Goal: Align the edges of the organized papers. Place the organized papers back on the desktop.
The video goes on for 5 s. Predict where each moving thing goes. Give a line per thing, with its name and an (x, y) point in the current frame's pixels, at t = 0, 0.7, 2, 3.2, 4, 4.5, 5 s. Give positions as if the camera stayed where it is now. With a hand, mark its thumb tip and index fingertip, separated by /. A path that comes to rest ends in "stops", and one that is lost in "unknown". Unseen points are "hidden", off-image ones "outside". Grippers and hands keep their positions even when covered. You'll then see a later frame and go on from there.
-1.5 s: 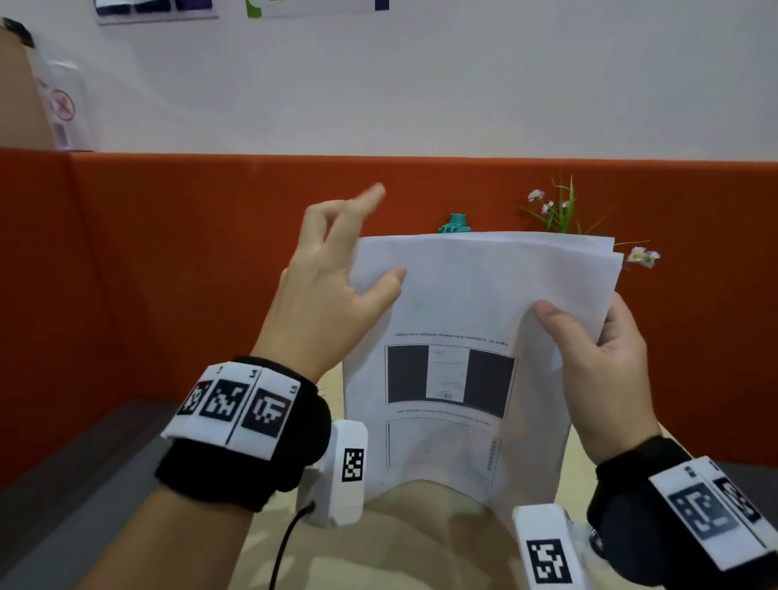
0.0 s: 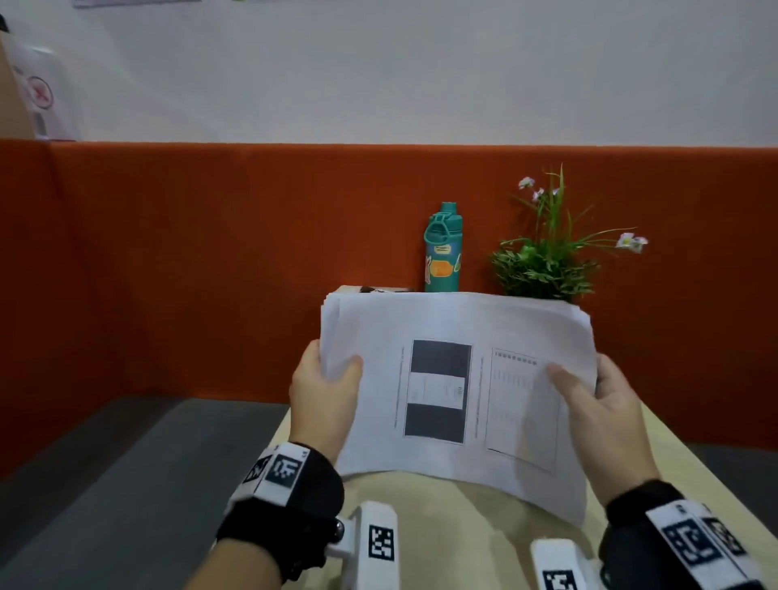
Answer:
stack of white printed papers: (457, 392) (459, 393) (464, 347) (453, 353) (455, 355) (448, 362) (452, 364)
left hand: (360, 353)/(355, 342) (359, 337)/(329, 272) (395, 282)/(343, 228) (362, 317)/(367, 312) (365, 338)/(368, 318) (347, 339)/(351, 330) (378, 343)/(365, 322)
right hand: (551, 360)/(551, 356) (558, 348)/(571, 313) (543, 296)/(562, 271) (550, 300)/(534, 305) (526, 328)/(536, 314) (535, 321)/(535, 311) (545, 326)/(537, 326)

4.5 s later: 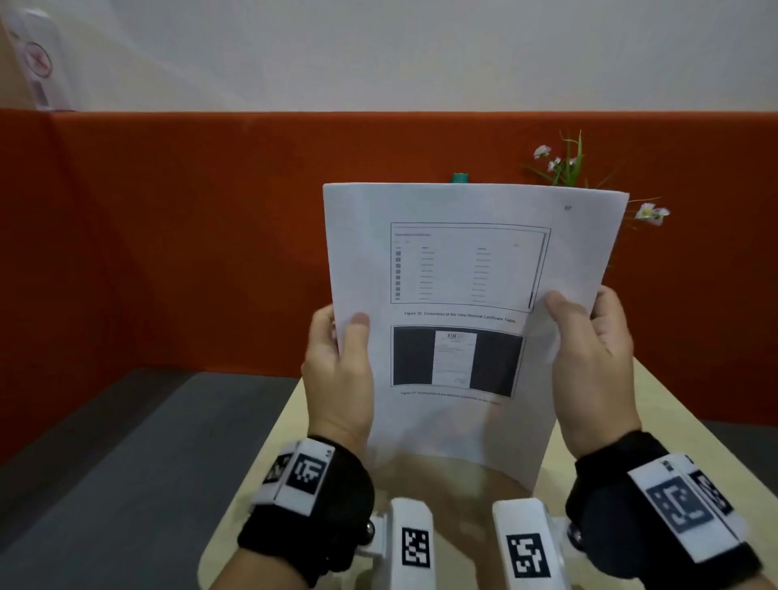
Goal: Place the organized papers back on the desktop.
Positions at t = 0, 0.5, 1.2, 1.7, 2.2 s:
stack of white printed papers: (462, 331) (466, 333) (471, 327) (440, 410) (436, 436)
left hand: (359, 307)/(363, 299) (390, 312)/(376, 292) (387, 342)/(391, 322) (356, 426)/(358, 382) (342, 448)/(340, 436)
right hand: (553, 290)/(554, 278) (563, 294)/(555, 294) (539, 353)/(528, 323) (519, 421)/(517, 383) (516, 473)/(517, 454)

